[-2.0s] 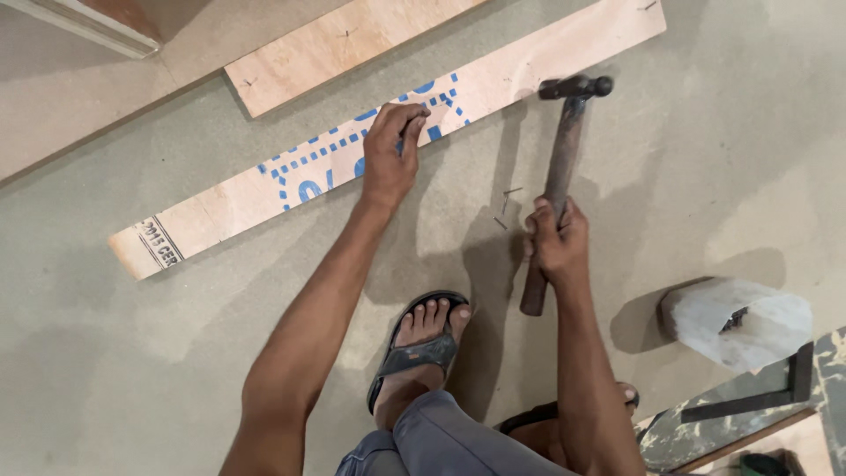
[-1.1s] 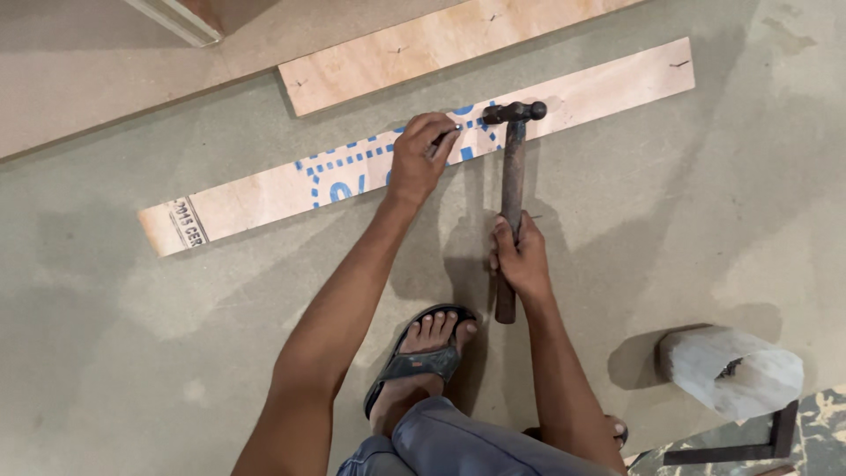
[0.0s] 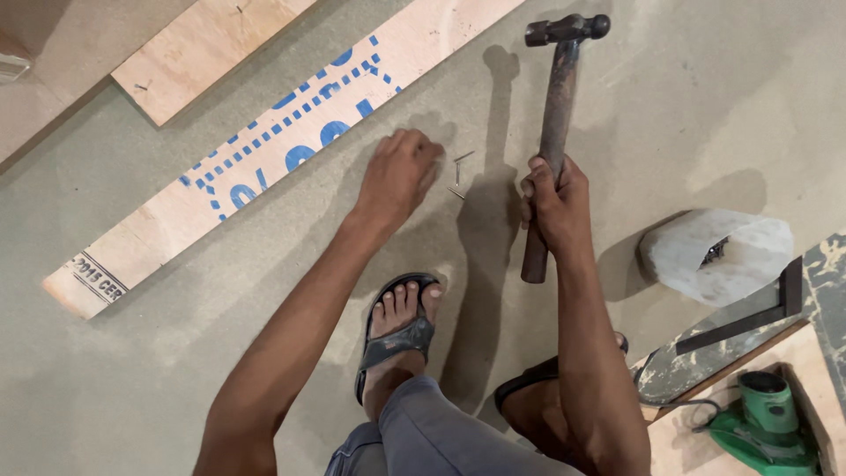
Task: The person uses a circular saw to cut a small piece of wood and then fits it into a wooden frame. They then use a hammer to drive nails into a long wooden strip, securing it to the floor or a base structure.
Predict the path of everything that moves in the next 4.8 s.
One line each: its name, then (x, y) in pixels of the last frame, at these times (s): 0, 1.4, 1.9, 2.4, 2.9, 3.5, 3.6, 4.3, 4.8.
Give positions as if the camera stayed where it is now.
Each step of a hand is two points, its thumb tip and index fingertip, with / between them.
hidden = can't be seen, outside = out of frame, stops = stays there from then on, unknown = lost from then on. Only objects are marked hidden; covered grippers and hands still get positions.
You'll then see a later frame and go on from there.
ball-peen hammer with wooden handle: (554, 130) (365, 115) (374, 108) (353, 135) (404, 90) (357, 129) (333, 125) (553, 67) (552, 106)
small steel nail: (436, 153) (171, 228) (149, 239) (152, 240) (72, 284) stops
small steel nail: (457, 194) (457, 194) (457, 194) (457, 194) (457, 194) (457, 194) (457, 194) (460, 138) (409, 114)
left hand: (435, 169)/(439, 156) (272, 165)/(264, 163) (274, 160)/(263, 160) (282, 165)/(270, 164) (349, 165)/(307, 157) (370, 162)/(331, 145) (364, 163)/(322, 144) (466, 154)/(471, 139) (435, 125)/(436, 107)
right hand: (535, 158)/(532, 171) (393, 139)/(400, 140) (398, 138)/(407, 137) (393, 162)/(385, 139) (407, 152)/(401, 133) (392, 150)/(394, 134) (373, 143)/(371, 122) (524, 119)/(523, 129) (528, 136)/(521, 145)

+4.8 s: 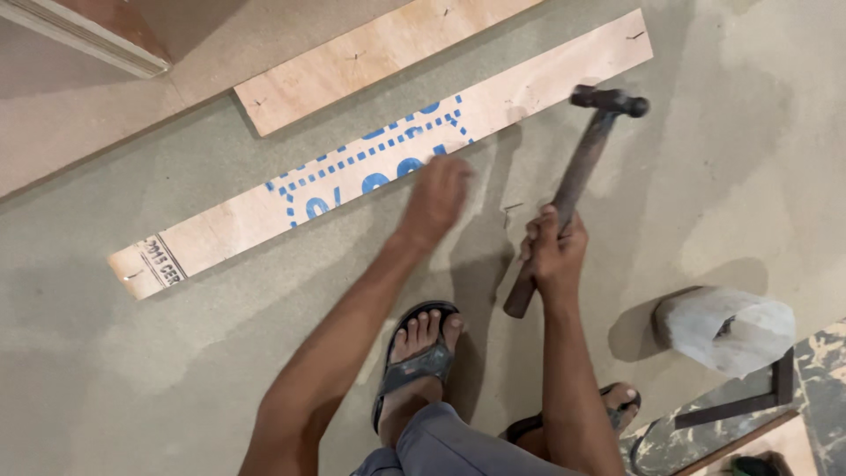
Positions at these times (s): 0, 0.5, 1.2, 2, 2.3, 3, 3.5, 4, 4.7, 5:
ball-peen hammer with wooden handle: (572, 182) (519, 202) (506, 192) (499, 197) (505, 181) (483, 190) (473, 202) (478, 198) (641, 183) (481, 194)
small steel nail: (455, 171) (406, 136) (413, 137) (414, 143) (412, 147) (413, 148) (407, 154) stops
left hand: (460, 182)/(465, 167) (409, 143)/(406, 135) (414, 145)/(410, 136) (415, 153)/(411, 141) (415, 155)/(410, 144) (412, 159)/(409, 148) (411, 163)/(408, 153) (407, 164)/(405, 156) (388, 170)/(396, 145) (372, 164)/(379, 118)
right hand: (547, 207)/(539, 213) (500, 236)/(495, 244) (488, 232)/(488, 240) (486, 238)/(489, 247) (498, 235)/(504, 235) (483, 248)/(494, 237) (472, 252)/(482, 246) (477, 247)/(489, 243) (522, 270)/(520, 260) (463, 239)/(474, 235)

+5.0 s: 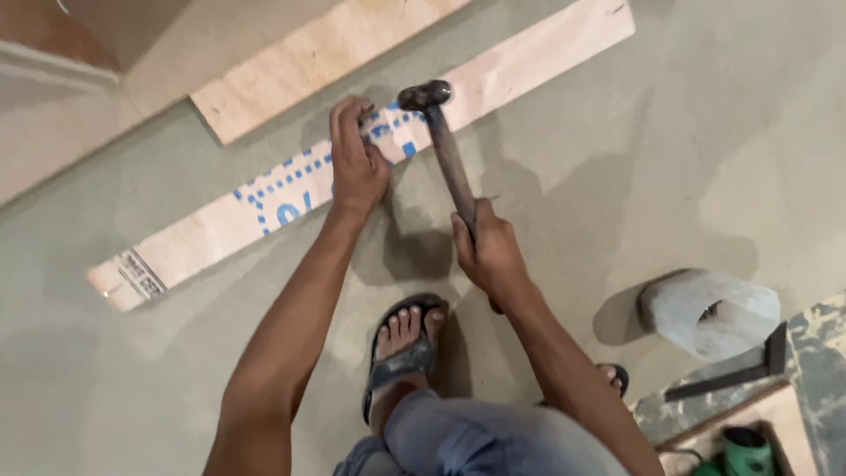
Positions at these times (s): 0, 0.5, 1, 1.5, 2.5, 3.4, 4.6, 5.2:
ball-peen hammer with wooden handle: (455, 178) (566, 189) (524, 218) (524, 218) (524, 218) (508, 162) (405, 182) (400, 190)
long plywood strip with blue print: (362, 152) (325, 136) (426, 99) stops
small steel nail: (460, 210) (460, 210) (423, 222) (397, 229) (382, 225) (371, 116) (387, 119) (394, 126)
left hand: (362, 147)/(364, 98) (306, 182)/(285, 131) (360, 160)/(360, 122) (385, 224)/(398, 196) (386, 222)/(394, 210) (384, 126)/(379, 115) (391, 127)/(385, 116) (392, 134)/(388, 126)
right hand: (458, 219)/(469, 214) (531, 213)/(558, 206) (601, 303)/(608, 297) (614, 316)/(625, 300) (490, 190)/(492, 181) (524, 195)/(536, 183) (471, 218)/(484, 203) (470, 223)/(482, 210)

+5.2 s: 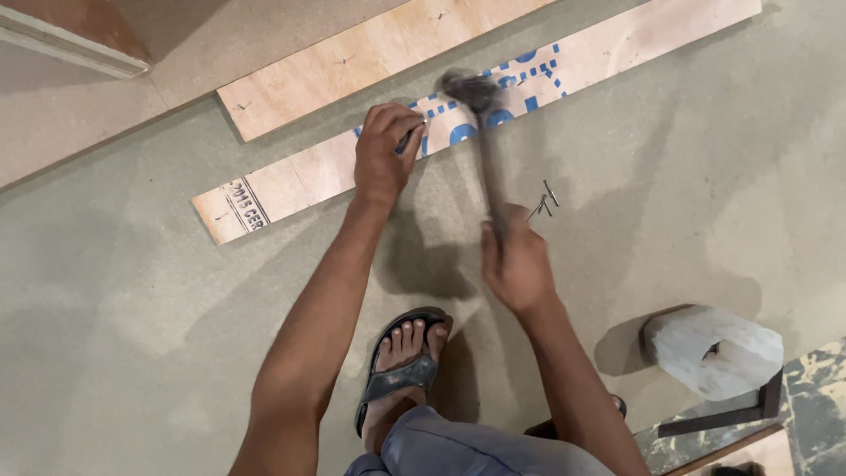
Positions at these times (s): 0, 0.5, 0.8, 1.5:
ball-peen hammer with wooden handle: (492, 172) (538, 194) (537, 173) (622, 199)
left hand: (419, 130)/(416, 121) (382, 126)/(395, 85) (382, 118)/(388, 80) (476, 173)/(488, 163)
right hand: (492, 226)/(505, 213) (491, 229)/(502, 217) (507, 213)/(514, 207) (558, 222)/(555, 228)

